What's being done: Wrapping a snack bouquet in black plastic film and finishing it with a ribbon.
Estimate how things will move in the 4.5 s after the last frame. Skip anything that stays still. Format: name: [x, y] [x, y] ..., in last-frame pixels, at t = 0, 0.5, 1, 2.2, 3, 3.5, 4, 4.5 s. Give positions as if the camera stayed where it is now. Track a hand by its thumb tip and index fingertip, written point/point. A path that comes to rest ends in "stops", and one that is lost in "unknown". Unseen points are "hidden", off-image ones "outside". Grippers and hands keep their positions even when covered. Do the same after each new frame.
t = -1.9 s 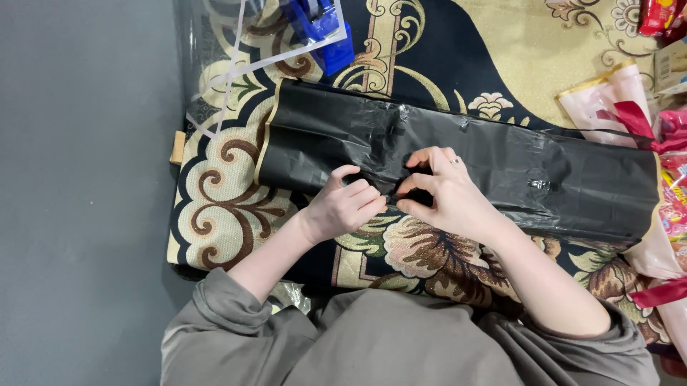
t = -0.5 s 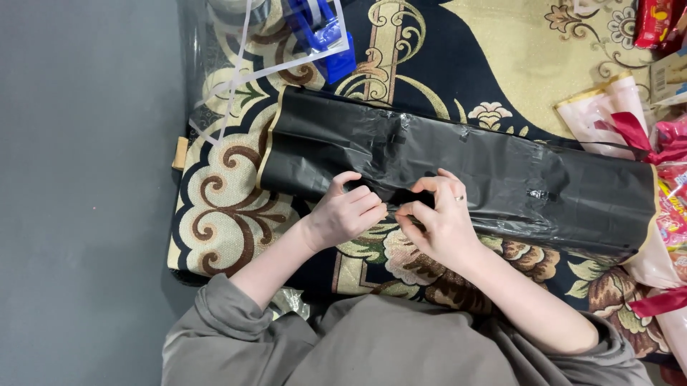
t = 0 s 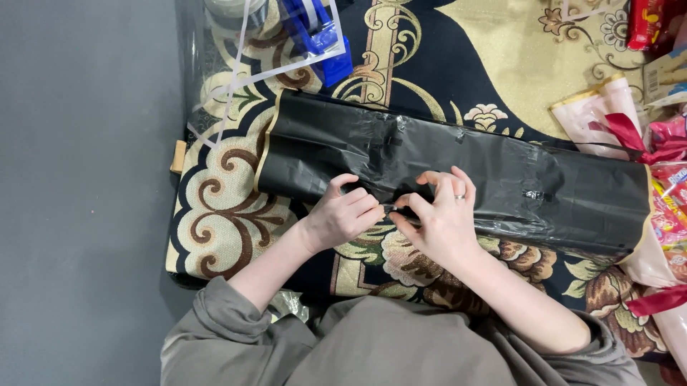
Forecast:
black film-wrapped snack bouquet: [455, 175] [454, 173] [454, 174] [448, 173] [432, 222] [471, 199] [483, 201] [478, 206]
left hand: [384, 204]/[376, 212] [385, 206]/[377, 211] [385, 205]/[375, 212] [387, 223]/[399, 219] [439, 223]/[444, 226] [526, 152]/[528, 151] [514, 146]/[516, 153] [426, 209]/[403, 187]
right hand: [396, 212]/[403, 204] [398, 218]/[400, 211] [390, 208]/[400, 213] [479, 187]/[489, 148] [467, 192]/[451, 196] [502, 200]/[497, 192] [558, 159]/[531, 168] [538, 170]/[510, 150]

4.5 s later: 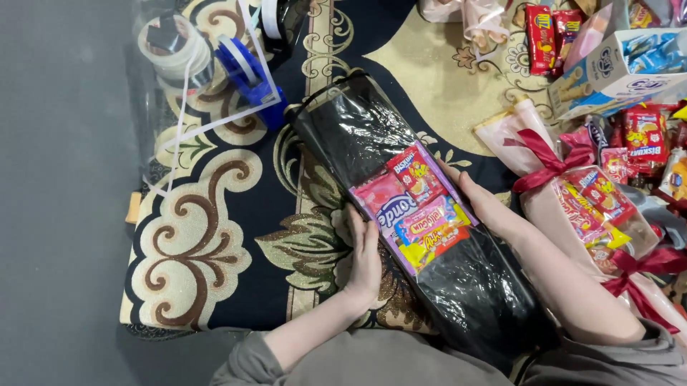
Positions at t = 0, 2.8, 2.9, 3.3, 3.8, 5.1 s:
black film-wrapped snack bouquet: [413, 212] [397, 153] [394, 154] [406, 145] stops
gray satin ribbon: hidden hidden hidden [443, 123] [442, 164] [487, 180]
gray satin ribbon: hidden hidden hidden [661, 239] [602, 236] [581, 224]
left hand: [369, 222]/[349, 204] [360, 131]/[344, 104] [360, 133]/[343, 105] [384, 139]/[386, 90] [436, 163]/[436, 144] [440, 181]/[439, 180]

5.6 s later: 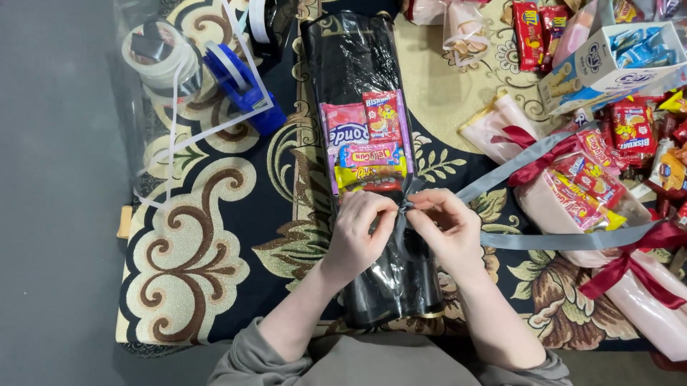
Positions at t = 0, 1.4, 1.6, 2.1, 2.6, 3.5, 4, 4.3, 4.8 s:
gray satin ribbon: [456, 197] [459, 204] [466, 201] [550, 196] [346, 187] [281, 227] [221, 261] [233, 276] [291, 240]
gray satin ribbon: [547, 241] [541, 241] [536, 238] [538, 255] stops
left hand: [395, 205]/[398, 210] [388, 192]/[392, 183] [404, 210]/[401, 194] [474, 246]/[484, 185] [192, 138]/[204, 138] [361, 273]/[352, 269] [277, 230]/[282, 216] [307, 223]/[304, 209] [335, 266]/[337, 247]
right hand: [410, 211]/[412, 198] [420, 201]/[420, 197] [417, 205]/[414, 193] [598, 147]/[594, 150] [523, 230]/[508, 222] [426, 216]/[427, 209] [423, 228]/[418, 229] [422, 224]/[416, 227] [412, 229]/[408, 206]

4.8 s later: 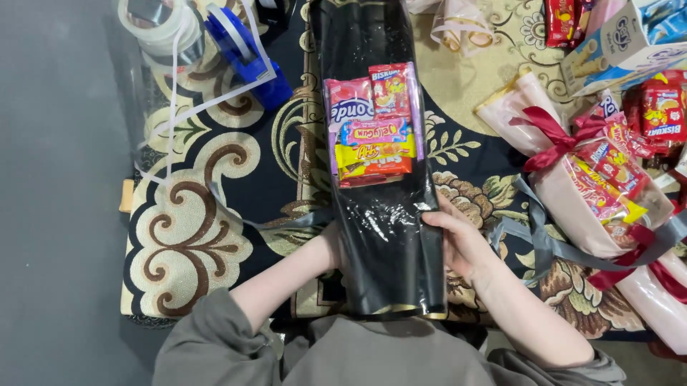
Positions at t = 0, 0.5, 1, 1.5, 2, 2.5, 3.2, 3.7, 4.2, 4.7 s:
gray satin ribbon: [301, 221] [318, 213] [475, 168] [466, 200] [448, 179] [446, 186] [410, 137] [396, 115] [383, 164] [411, 184]
left hand: [345, 250]/[348, 230] [351, 267]/[363, 245] [322, 275]/[333, 266] [247, 183]/[247, 179] [210, 180]/[209, 145] [295, 198]/[291, 190] [399, 149]/[417, 119] [390, 158]/[394, 167] [415, 163]/[413, 172] [400, 164]/[427, 171]
right hand: [427, 216]/[423, 191] [441, 203]/[442, 188] [518, 154]/[519, 140] [608, 114]/[602, 111] [615, 106]/[626, 77] [463, 186]/[468, 178] [418, 170]/[404, 139] [400, 137]/[402, 89] [416, 131]/[395, 111] [419, 176]/[411, 170]

